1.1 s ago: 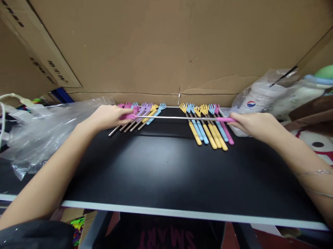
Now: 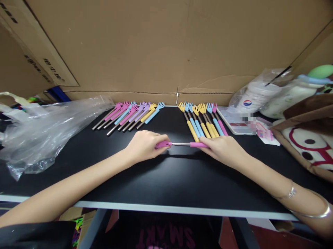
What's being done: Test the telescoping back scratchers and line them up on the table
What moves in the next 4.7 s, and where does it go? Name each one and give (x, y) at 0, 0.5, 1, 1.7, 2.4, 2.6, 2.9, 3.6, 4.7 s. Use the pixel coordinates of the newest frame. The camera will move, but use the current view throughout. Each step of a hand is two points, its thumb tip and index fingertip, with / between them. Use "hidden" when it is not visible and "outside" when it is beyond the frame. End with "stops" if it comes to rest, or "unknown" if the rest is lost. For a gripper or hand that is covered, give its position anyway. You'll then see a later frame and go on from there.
pink telescoping back scratcher: (182, 145) (180, 138) (180, 147) (176, 139) (181, 124) (182, 123) stops
blue-claw telescoping back scratcher: (151, 115) (151, 115) (151, 115) (151, 115) (151, 115) (151, 115) (151, 115) (158, 126) (163, 144)
light blue handle sleeve: (152, 116) (152, 116) (152, 116) (152, 116) (152, 116) (152, 116) (152, 116) (164, 120) (177, 126)
left hand: (169, 145)/(165, 143) (164, 137)/(165, 132) (161, 135)/(165, 129) (162, 137)/(167, 126) (155, 130)/(158, 121) (147, 124)/(150, 116) (147, 124)/(150, 117) (158, 133)/(162, 130) (169, 148)/(171, 145)
right hand: (197, 146)/(202, 145) (200, 143)/(193, 137) (195, 164)/(183, 148) (188, 164)/(178, 141) (186, 140)/(182, 124) (186, 140)/(182, 125) (187, 138)/(183, 125) (186, 138)/(183, 133) (182, 142)/(178, 134)

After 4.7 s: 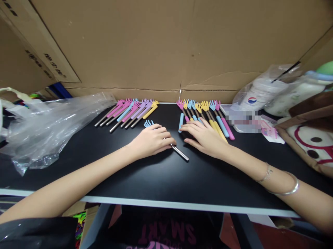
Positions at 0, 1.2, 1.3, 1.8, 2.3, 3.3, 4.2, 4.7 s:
blue-claw telescoping back scratcher: (166, 141) (161, 138) (160, 136) (151, 124) (149, 123) (151, 124) (157, 130) (154, 128)
light blue handle sleeve: (181, 123) (187, 126) (193, 116) (201, 111) (203, 120) (201, 126) (199, 129) (197, 131)
left hand: (172, 145)/(174, 143) (165, 139)/(162, 136) (165, 137)/(161, 135) (160, 125)/(162, 123) (158, 124)/(161, 121) (159, 125)/(162, 122) (162, 130)/(166, 130) (161, 130)/(162, 127)
right hand: (185, 139)/(180, 132) (194, 126)/(195, 127) (199, 119)/(198, 120) (205, 118)/(202, 117) (205, 122)/(211, 123) (201, 129)/(209, 131) (201, 130)/(210, 129) (198, 134)/(201, 132)

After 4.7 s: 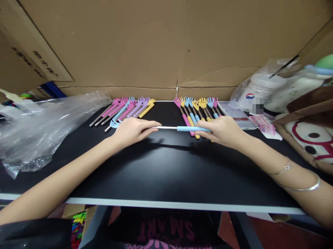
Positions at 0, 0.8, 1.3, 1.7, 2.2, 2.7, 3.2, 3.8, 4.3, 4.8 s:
blue-claw telescoping back scratcher: (149, 127) (144, 126) (150, 132) (152, 129) (157, 122) (158, 125) (158, 126) (160, 130) (165, 131) (165, 131)
light blue handle sleeve: (194, 129) (191, 133) (188, 134) (190, 129) (201, 121) (199, 126) (197, 128) (195, 132) stops
left hand: (157, 129)/(158, 126) (157, 129)/(151, 125) (164, 135)/(156, 134) (162, 131)/(163, 129) (154, 124)/(150, 123) (154, 126)/(150, 123) (154, 126)/(153, 122) (159, 130)/(156, 125) (161, 133)/(160, 131) (161, 133)/(159, 132)
right hand: (195, 132)/(198, 130) (191, 137)/(195, 141) (190, 137)/(195, 133) (193, 132)/(198, 129) (202, 124)/(212, 123) (198, 128)/(207, 129) (197, 132)/(199, 134) (194, 136)/(199, 141) (195, 131)/(203, 129) (193, 132)/(200, 129)

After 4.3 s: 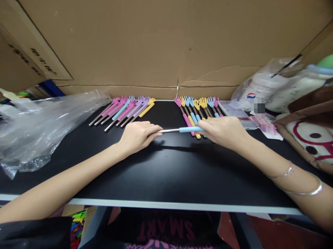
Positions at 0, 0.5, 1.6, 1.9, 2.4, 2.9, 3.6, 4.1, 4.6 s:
blue-claw telescoping back scratcher: (165, 131) (166, 131) (166, 130) (169, 122) (170, 124) (171, 126) (171, 126) (170, 129) (173, 135)
light blue handle sleeve: (195, 129) (194, 130) (192, 132) (200, 123) (199, 124) (200, 126) (200, 127) (198, 128) (194, 136)
left hand: (162, 133)/(160, 131) (162, 133)/(160, 131) (162, 131)/(162, 125) (155, 123)/(156, 117) (156, 125)/(151, 121) (155, 128)/(150, 125) (155, 128)/(151, 125) (157, 130)/(153, 127) (159, 135)/(158, 133)
right hand: (196, 131)/(204, 129) (194, 132)/(201, 129) (190, 136)/(195, 139) (199, 128)/(202, 131) (198, 126)/(200, 125) (198, 127)/(201, 130) (196, 129)/(199, 136) (194, 130)/(198, 131) (191, 137)/(192, 133)

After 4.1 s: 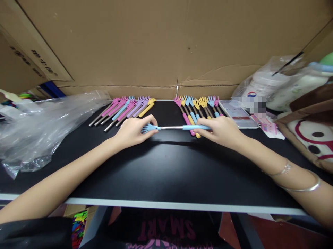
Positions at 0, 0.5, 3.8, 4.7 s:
blue-claw telescoping back scratcher: (170, 128) (173, 134) (177, 121) (175, 137)
light blue handle sleeve: (198, 127) (194, 135) hidden hidden
left hand: (157, 130)/(153, 127) (159, 135)/(158, 133) (139, 123)/(136, 122) (161, 139)/(158, 136)
right hand: (194, 129)/(198, 130) (191, 136)/(192, 133) (219, 123)/(220, 128) (189, 138)/(190, 137)

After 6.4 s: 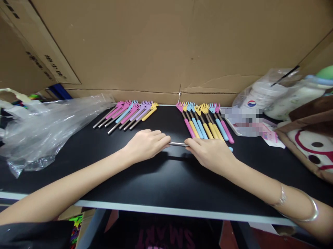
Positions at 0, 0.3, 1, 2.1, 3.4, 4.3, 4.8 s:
blue-claw telescoping back scratcher: (177, 144) (177, 143) (178, 121) (179, 130) (179, 122) (178, 120) (176, 136)
light blue handle sleeve: (229, 149) hidden hidden hidden hidden hidden (236, 137)
left hand: (169, 143)/(162, 143) (170, 144)/(162, 142) (148, 123)/(143, 123) (158, 132)/(151, 132) (144, 124)/(140, 124) (142, 121)/(136, 122) (161, 136)/(155, 136)
right hand: (189, 145)/(190, 146) (187, 145)/(190, 144) (212, 122)/(213, 123) (201, 131)/(208, 131) (213, 122)/(218, 122) (211, 122)/(216, 124) (193, 137)/(200, 137)

